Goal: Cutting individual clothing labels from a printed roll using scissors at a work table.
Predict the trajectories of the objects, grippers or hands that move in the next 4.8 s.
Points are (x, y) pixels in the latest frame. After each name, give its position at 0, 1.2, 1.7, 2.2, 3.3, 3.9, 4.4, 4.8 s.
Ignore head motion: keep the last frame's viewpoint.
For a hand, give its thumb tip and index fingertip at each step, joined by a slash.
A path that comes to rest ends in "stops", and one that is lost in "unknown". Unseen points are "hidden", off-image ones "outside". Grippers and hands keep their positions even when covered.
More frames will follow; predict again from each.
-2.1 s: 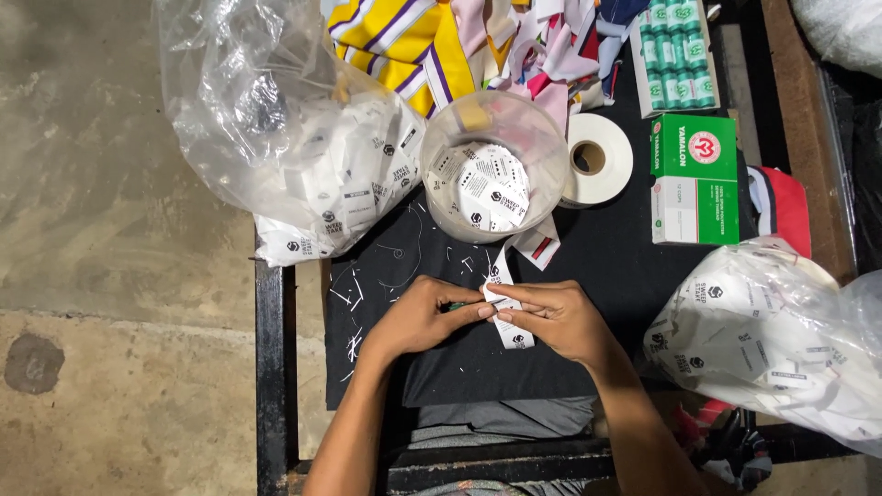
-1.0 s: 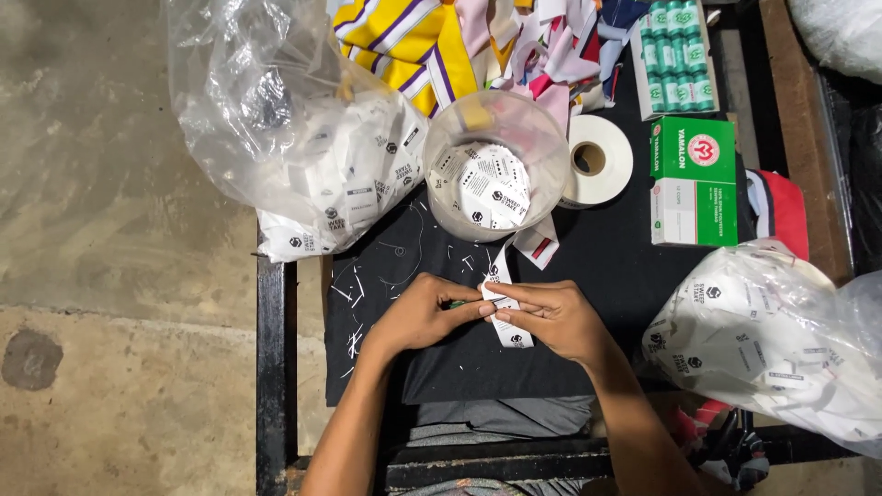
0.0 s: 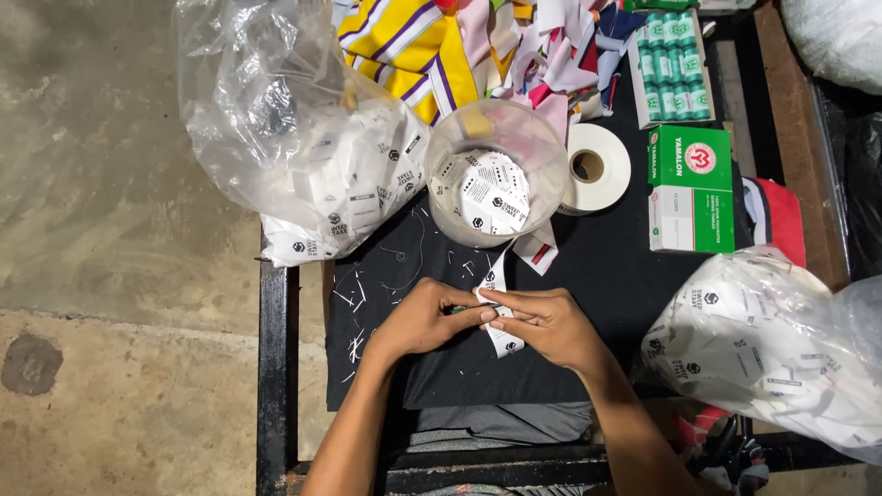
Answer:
small thread snips: (466, 309) (455, 303) (450, 286) (473, 287) (469, 275) (435, 260) (445, 285) (453, 302)
white printed label strip: (498, 303) (495, 255) (495, 255) (495, 255) (495, 255) (504, 280) (505, 294) (506, 304)
cut white clothing label: hidden (502, 323) (516, 311) (522, 148) (494, 197) stops
left hand: (489, 317)/(495, 318) (484, 313)/(482, 311) (474, 285)/(476, 285) (490, 291)/(486, 278) (465, 273)/(476, 282) (416, 252)/(452, 283) (491, 320)/(450, 306) (498, 352)/(457, 333)
right hand: (490, 324)/(476, 291) (493, 325)/(493, 256) (506, 300)/(501, 287) (522, 176)/(526, 126) (587, 214)/(571, 200) (543, 273)/(517, 271) (547, 305)/(516, 294) (579, 244)/(564, 233)

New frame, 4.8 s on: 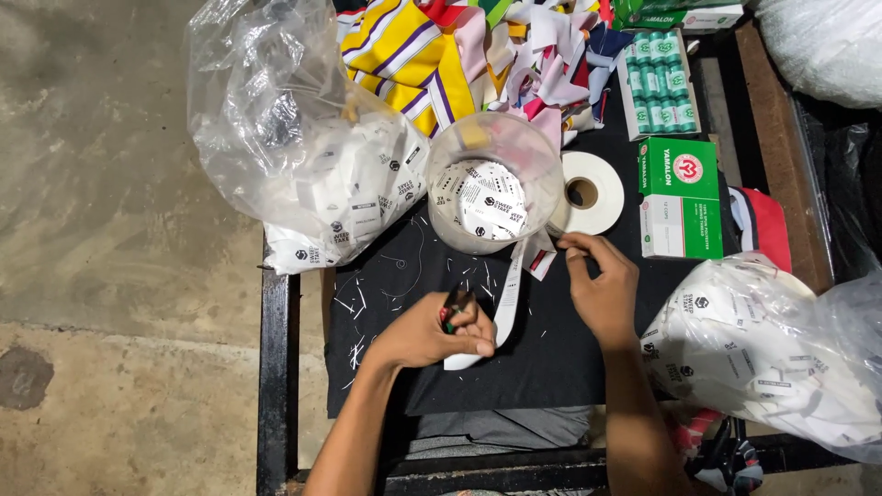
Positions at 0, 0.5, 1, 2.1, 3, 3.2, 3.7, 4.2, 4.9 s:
small thread snips: (453, 306) (472, 320) (424, 292) (469, 304) (448, 284) (454, 290) (450, 283) (455, 291) (438, 284)
white printed label strip: (506, 306) (520, 306) (512, 302) (507, 307) (508, 308) (504, 316) (489, 313) (516, 309) (499, 308)
left hand: (498, 355)/(458, 337) (507, 368)/(474, 348) (472, 300)/(440, 316) (493, 332)/(464, 328) (491, 291)/(486, 280) (494, 306)/(493, 287) (489, 310)/(488, 288) (496, 306)/(497, 270) (474, 286)/(481, 265)
right hand: (574, 250)/(559, 239) (561, 260)/(556, 266) (506, 309)/(496, 303) (507, 288)/(504, 269) (499, 329)/(485, 332) (491, 367)/(480, 377) (579, 255)/(571, 231) (556, 268)/(555, 262) (497, 315)/(483, 286)

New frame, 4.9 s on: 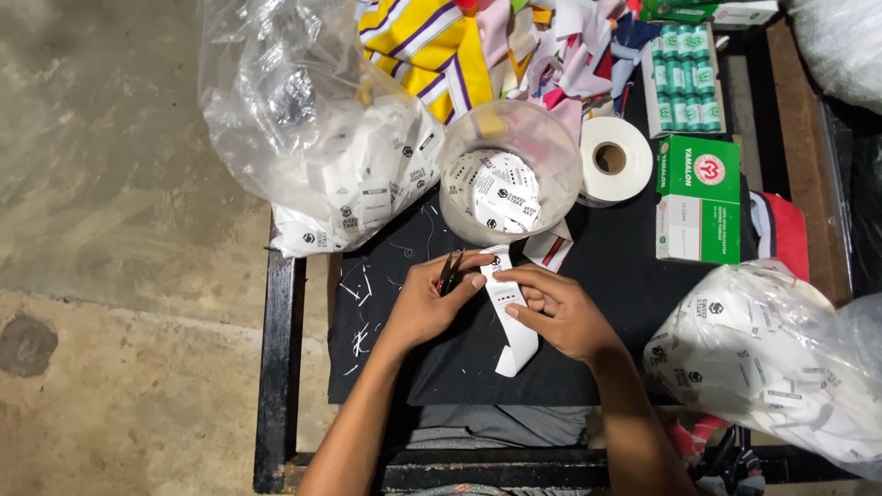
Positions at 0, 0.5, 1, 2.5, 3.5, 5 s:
small thread snips: (446, 276) (466, 267) (467, 293) (463, 300) stops
left hand: (484, 279)/(492, 258) (462, 266)/(479, 278) (480, 300)/(489, 289) (479, 311)/(494, 301) stops

